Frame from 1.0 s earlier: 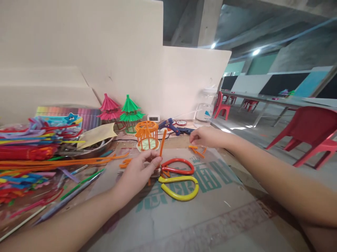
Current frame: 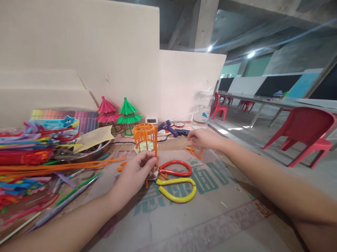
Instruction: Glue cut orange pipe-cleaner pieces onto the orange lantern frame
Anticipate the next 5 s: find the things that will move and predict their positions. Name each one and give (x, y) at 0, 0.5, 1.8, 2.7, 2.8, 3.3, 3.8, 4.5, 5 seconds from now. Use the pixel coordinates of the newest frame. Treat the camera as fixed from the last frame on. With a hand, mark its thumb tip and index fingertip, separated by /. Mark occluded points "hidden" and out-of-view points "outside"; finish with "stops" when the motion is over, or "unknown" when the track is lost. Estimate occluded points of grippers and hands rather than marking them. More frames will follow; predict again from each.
long orange pipe-cleaner piece: (156, 144) (158, 144) (154, 145) (155, 148) (155, 149) (154, 147) (162, 150) (155, 146) (154, 146)
short orange pipe-cleaner piece: (191, 148) (191, 149) (173, 141) (157, 163) (158, 163) (156, 163) hidden hidden hidden
left hand: (159, 158)/(156, 163) (160, 158)/(157, 164) (161, 157)/(159, 162) (159, 160)/(159, 163) (159, 160)/(160, 162) (160, 160)/(160, 168) (163, 165)/(162, 171) (162, 162)/(161, 169) (160, 159)/(160, 166)
right hand: (193, 140)/(190, 142) (190, 147)/(190, 148) (173, 145)/(176, 146) (159, 167)/(160, 174) (159, 168)/(160, 174) (159, 168)/(161, 177) (157, 173)/(159, 178) (158, 169)/(161, 178) (159, 166)/(159, 173)

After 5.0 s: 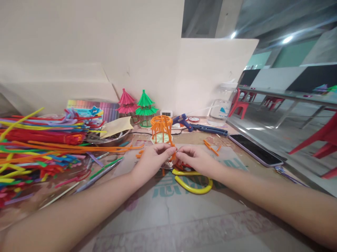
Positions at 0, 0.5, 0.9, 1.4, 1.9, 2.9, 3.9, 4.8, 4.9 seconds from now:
right hand: (175, 155)/(174, 162) (176, 159)/(177, 165) (175, 157)/(176, 166) (175, 159)/(175, 164) (175, 164)/(181, 163) (173, 164)/(178, 162) (176, 156)/(176, 164) stops

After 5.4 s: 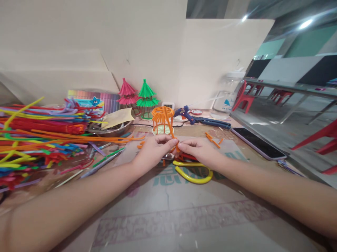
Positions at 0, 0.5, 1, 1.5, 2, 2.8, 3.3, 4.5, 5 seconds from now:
red and yellow handled scissors: (187, 166) (187, 166) (187, 166) (187, 166) (187, 166) (187, 166) (187, 166) (192, 163) (210, 121)
long orange pipe-cleaner piece: (171, 128) (171, 127) (173, 127) (171, 127) (170, 126) (171, 126) (173, 126) (183, 127) (187, 129)
short orange pipe-cleaner piece: (177, 147) (177, 147) (177, 147) (176, 148) hidden hidden hidden (182, 152) (183, 153)
left hand: (180, 141)/(177, 149) (180, 142)/(179, 148) (179, 143)/(179, 149) (179, 142)/(178, 149) (180, 141)/(179, 148) (180, 142)/(179, 148) (179, 142)/(179, 151) (183, 151)/(185, 160) (184, 149)/(187, 157)
right hand: (176, 146)/(175, 156) (176, 146)/(176, 157) (176, 147)/(177, 157) (177, 144)/(177, 158) (177, 147)/(177, 159) (175, 148)/(177, 158) (176, 148)/(177, 158) (188, 162)/(173, 148) (198, 126)/(198, 122)

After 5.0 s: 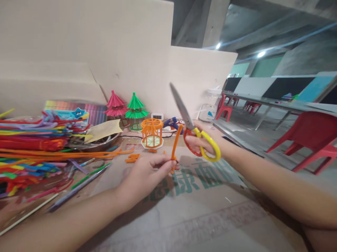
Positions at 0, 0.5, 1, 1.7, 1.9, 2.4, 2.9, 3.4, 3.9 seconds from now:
red and yellow handled scissors: (196, 134) (221, 128) (206, 155) (202, 161) (202, 160) (202, 161) (203, 161) (201, 156) (185, 179)
long orange pipe-cleaner piece: (176, 142) (164, 138) (164, 139) (171, 140) (171, 140) (173, 140) (173, 140) (169, 151) (169, 151)
left hand: (175, 162)/(177, 169) (171, 155)/(171, 161) (171, 156)/(171, 163) (174, 163)/(176, 170) (175, 163)/(176, 170) (174, 161)/(175, 169) (174, 161)/(175, 167) (173, 161)/(174, 169) (167, 152)/(167, 159)
right hand: (186, 139)/(186, 134) (231, 135)/(205, 129) (202, 166)/(195, 156) (198, 173)/(193, 163) (198, 173)/(194, 163) (198, 173)/(195, 163) (199, 173)/(196, 164) (195, 165)/(195, 162) (185, 178)/(177, 169)

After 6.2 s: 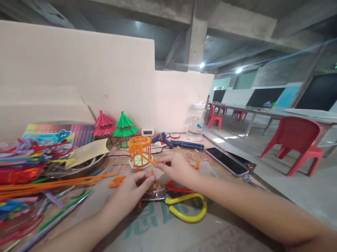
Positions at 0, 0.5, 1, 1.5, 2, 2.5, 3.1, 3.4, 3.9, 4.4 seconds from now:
long orange pipe-cleaner piece: (149, 160) (140, 172) (139, 174) (141, 173) (142, 170) (148, 165) (146, 165) (146, 165) (147, 167) (148, 168)
left hand: (157, 177)/(153, 184) (154, 175)/(151, 180) (155, 178)/(153, 184) (155, 177)/(153, 185) (153, 174)/(152, 173) (154, 175)/(151, 178) (154, 174)/(150, 178) (154, 175)/(150, 181) (154, 175)/(153, 169) (155, 175)/(154, 173)
right hand: (156, 167)/(155, 172) (148, 183)/(149, 190) (150, 179)/(148, 173) (152, 174)/(147, 173) (154, 175)/(147, 171) (153, 177)/(152, 173) (151, 180)/(154, 173) (151, 179)/(153, 175) (150, 178)/(152, 178) (149, 179)/(154, 179)

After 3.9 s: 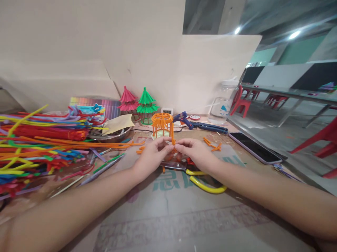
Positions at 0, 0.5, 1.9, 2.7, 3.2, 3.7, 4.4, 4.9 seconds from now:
red and yellow handled scissors: (196, 176) (196, 176) (196, 176) (196, 173) (202, 162) (221, 137) (211, 152) (213, 152)
long orange pipe-cleaner piece: (173, 135) (173, 136) (172, 134) (171, 135) (182, 140) (171, 133) (175, 137) (175, 138)
left hand: (175, 146)/(174, 142) (177, 146)/(175, 145) (176, 147)/(176, 150) (179, 145)/(177, 147) (183, 152)/(185, 156) (177, 145)/(177, 150) (181, 150)/(180, 154) (182, 150)/(180, 155)
right hand: (173, 147)/(173, 149) (171, 148)/(175, 150) (172, 151)/(173, 153) (205, 176)/(185, 167) (194, 164)/(186, 155) (218, 147)/(210, 139) (208, 163)/(200, 152) (208, 163)/(202, 154)

